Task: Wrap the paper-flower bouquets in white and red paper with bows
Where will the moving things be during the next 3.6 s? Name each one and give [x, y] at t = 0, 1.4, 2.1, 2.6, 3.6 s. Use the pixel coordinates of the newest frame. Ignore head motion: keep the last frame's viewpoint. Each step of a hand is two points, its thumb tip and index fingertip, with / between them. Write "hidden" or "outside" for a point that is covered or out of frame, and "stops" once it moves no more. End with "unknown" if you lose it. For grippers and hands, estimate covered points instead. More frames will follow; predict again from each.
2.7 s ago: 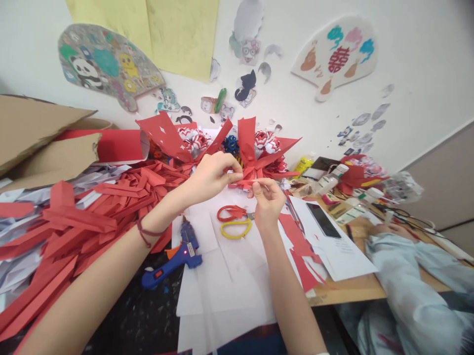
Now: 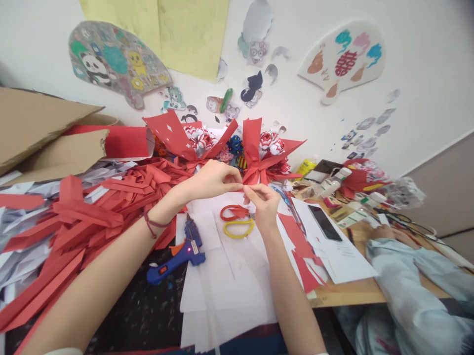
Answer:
red paper bow strip: [248, 186] [252, 176] [254, 178] [253, 182] [249, 183]
left hand: [243, 186]/[241, 187] [250, 186]/[243, 185] [253, 185]/[246, 185] [255, 193]/[245, 189] [246, 180]/[251, 174]
right hand: [245, 188]/[245, 190] [252, 182]/[251, 183] [251, 185]/[249, 189] [251, 195]/[251, 200] [252, 195]/[249, 197]

